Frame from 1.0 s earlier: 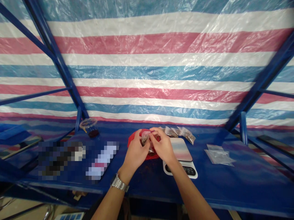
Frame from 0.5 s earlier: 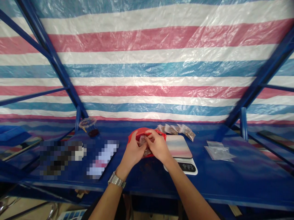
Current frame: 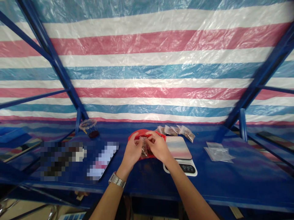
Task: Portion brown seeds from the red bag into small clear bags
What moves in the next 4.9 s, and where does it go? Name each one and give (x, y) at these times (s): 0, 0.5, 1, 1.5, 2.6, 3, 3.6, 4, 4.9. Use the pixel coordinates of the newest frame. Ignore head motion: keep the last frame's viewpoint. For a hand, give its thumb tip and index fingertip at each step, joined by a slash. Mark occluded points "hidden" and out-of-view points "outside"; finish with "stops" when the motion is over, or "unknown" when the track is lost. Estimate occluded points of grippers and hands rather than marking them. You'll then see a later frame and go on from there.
small clear zip bag of brown seeds: (144, 146) (146, 141) (149, 141) (174, 143) (176, 146) (176, 146) (174, 144) (152, 148) (130, 148)
left hand: (144, 139)/(140, 133) (144, 138)/(140, 128) (144, 132)/(142, 129) (144, 134)/(145, 132) (149, 145)/(152, 143) (151, 141)/(152, 144) (159, 143)/(160, 143) (162, 140)/(162, 138) (138, 143)/(133, 144)
right hand: (146, 140)/(144, 135) (149, 133)/(148, 131) (154, 131)/(152, 133) (178, 134)/(176, 135) (184, 130)/(179, 128) (183, 133)/(177, 131) (176, 133)/(173, 135) (159, 137)/(153, 139) (150, 145)/(143, 142)

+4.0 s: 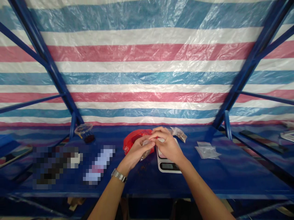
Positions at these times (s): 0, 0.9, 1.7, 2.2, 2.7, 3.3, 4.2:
small clear zip bag of brown seeds: (147, 149) (126, 150) (136, 141) (132, 140) (129, 142) (129, 142) (128, 139)
left hand: (156, 141)/(156, 139) (134, 145)/(129, 147) (139, 142)/(137, 140) (137, 141)/(134, 138) (133, 140)/(130, 139) (133, 142)/(130, 140) (132, 138)/(131, 134)
right hand: (153, 138)/(148, 140) (146, 147)/(139, 144) (144, 139)/(138, 135) (145, 136)/(139, 130) (143, 144)/(138, 142) (145, 138)/(142, 134) (142, 139)/(139, 140)

